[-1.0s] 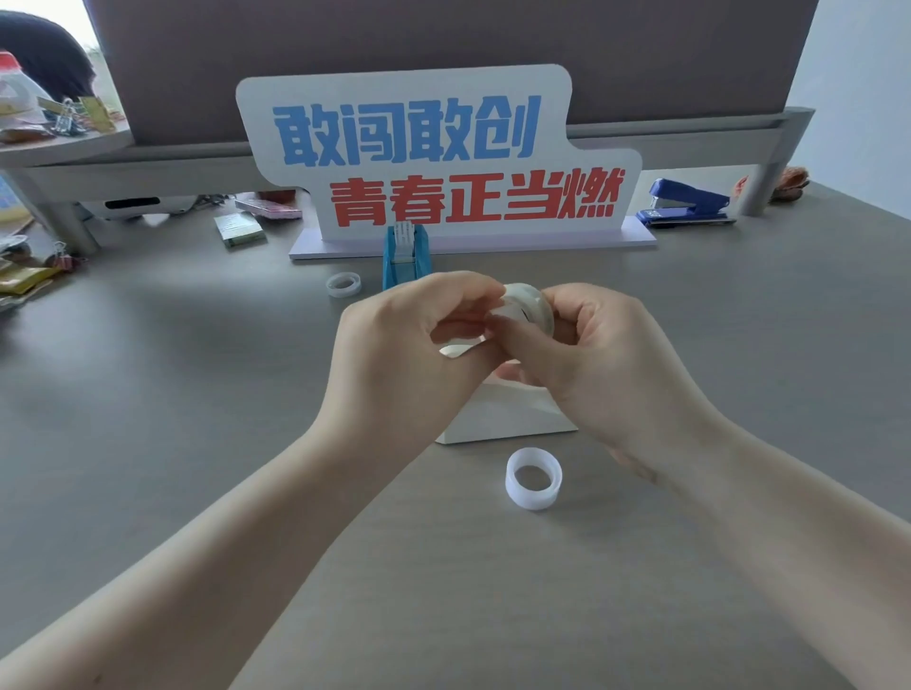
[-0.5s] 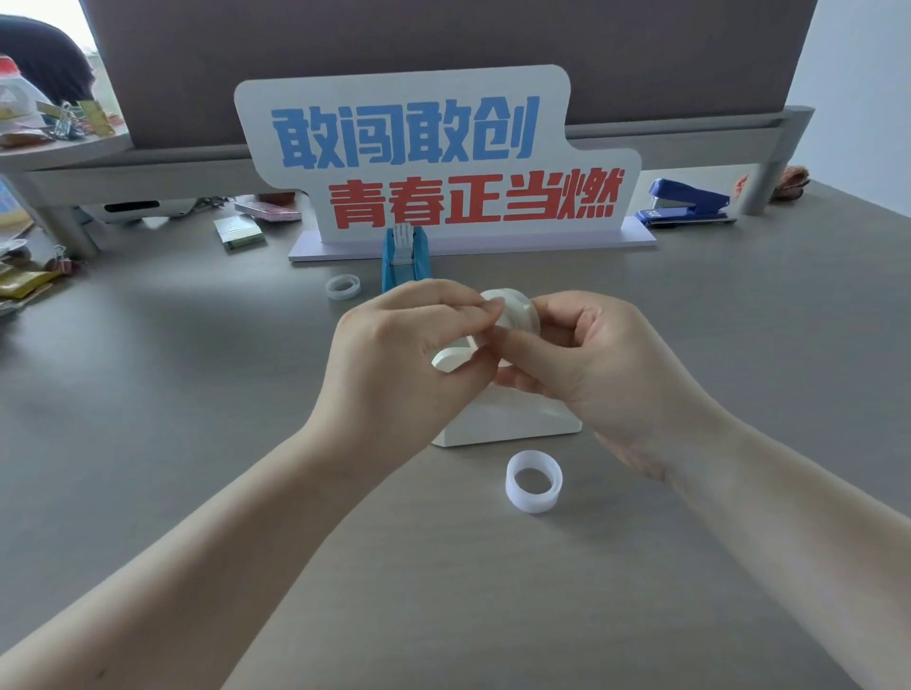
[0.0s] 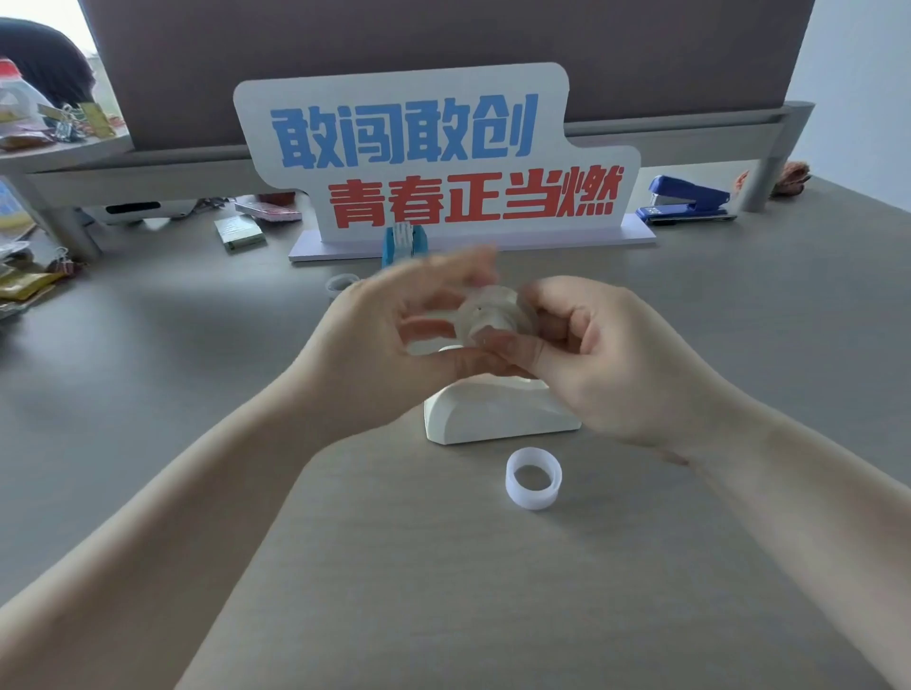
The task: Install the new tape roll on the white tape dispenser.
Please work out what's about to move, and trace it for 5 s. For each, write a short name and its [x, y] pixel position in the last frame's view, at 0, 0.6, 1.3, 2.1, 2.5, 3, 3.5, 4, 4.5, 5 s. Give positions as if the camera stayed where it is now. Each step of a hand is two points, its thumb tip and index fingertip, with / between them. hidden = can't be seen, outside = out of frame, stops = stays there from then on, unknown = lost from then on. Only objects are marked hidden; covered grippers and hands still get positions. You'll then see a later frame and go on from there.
clear tape roll with white spindle: [494, 319] [481, 328] [486, 308] [478, 316] [486, 321] [472, 309] [475, 308] [471, 290] [472, 304] [468, 344]
left hand: [516, 358]/[500, 254] [475, 356]/[488, 313] [496, 335]/[485, 286] [482, 337]/[490, 281] [501, 334]/[504, 298] [488, 323]/[484, 279] [482, 334]/[495, 286] [479, 314]/[485, 287] [481, 320]/[484, 306] [465, 359]/[468, 297]
right hand: [481, 335]/[482, 338] [481, 354]/[466, 329] [490, 346]/[481, 302] [528, 296]/[520, 337] [525, 311]/[519, 333] [530, 311]/[525, 325] [539, 301]/[531, 311] [526, 291]/[517, 288] [506, 301]/[510, 296] [522, 330]/[525, 309]

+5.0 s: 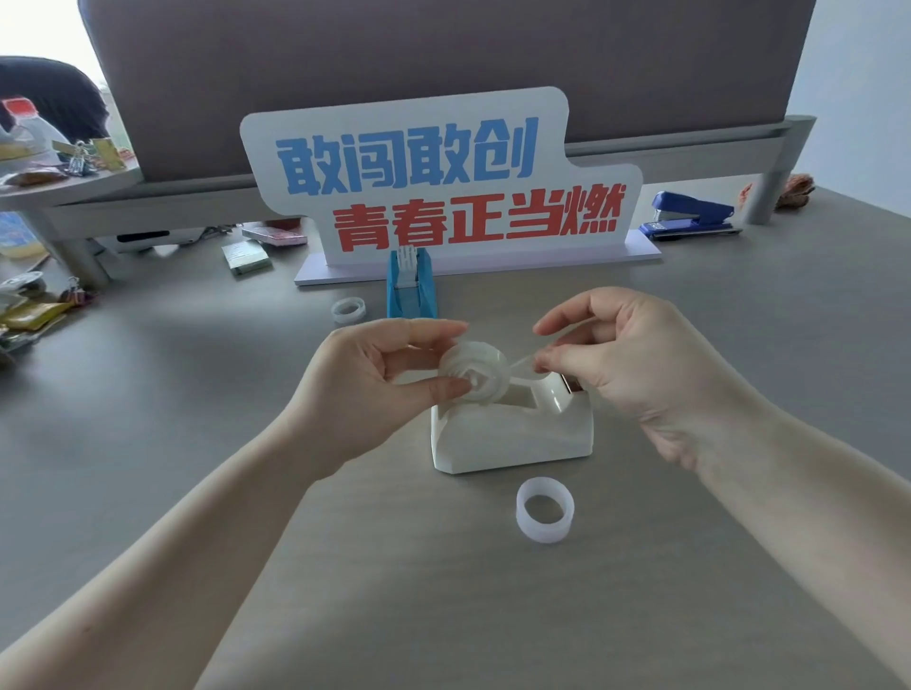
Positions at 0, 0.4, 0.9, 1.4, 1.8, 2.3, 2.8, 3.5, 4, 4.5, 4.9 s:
clear tape roll with white spindle: [474, 373] [479, 383] [483, 390] [489, 389] [487, 389] [488, 391] [483, 391] [487, 378] [586, 365] [575, 335] [558, 291]
white tape dispenser: [512, 428] [512, 428] [512, 428] [512, 428] [512, 428] [512, 428] [512, 428] [512, 414] [589, 405] [575, 372] [561, 322]
empty white tape core: [545, 509] [545, 509] [545, 509] [545, 509] [545, 509] [545, 509] [545, 509] [545, 509] [545, 510] [500, 411] [501, 343]
left hand: [471, 389]/[473, 325] [484, 392]/[498, 332] [485, 390]/[503, 362] [494, 390]/[506, 361] [498, 390]/[505, 361] [494, 390]/[504, 363] [490, 409]/[496, 356] [470, 388]/[453, 359] [590, 552]/[571, 471] [527, 418]/[513, 376] [523, 345]/[502, 331]
right hand: [529, 357]/[531, 335] [538, 358]/[542, 345] [545, 363]/[543, 351] [600, 356]/[607, 338] [621, 378]/[624, 359] [579, 407]/[581, 395] [589, 397]/[577, 381] [551, 425]/[551, 354] [595, 438]/[648, 404] [559, 395]/[625, 377] [542, 334]/[592, 317]

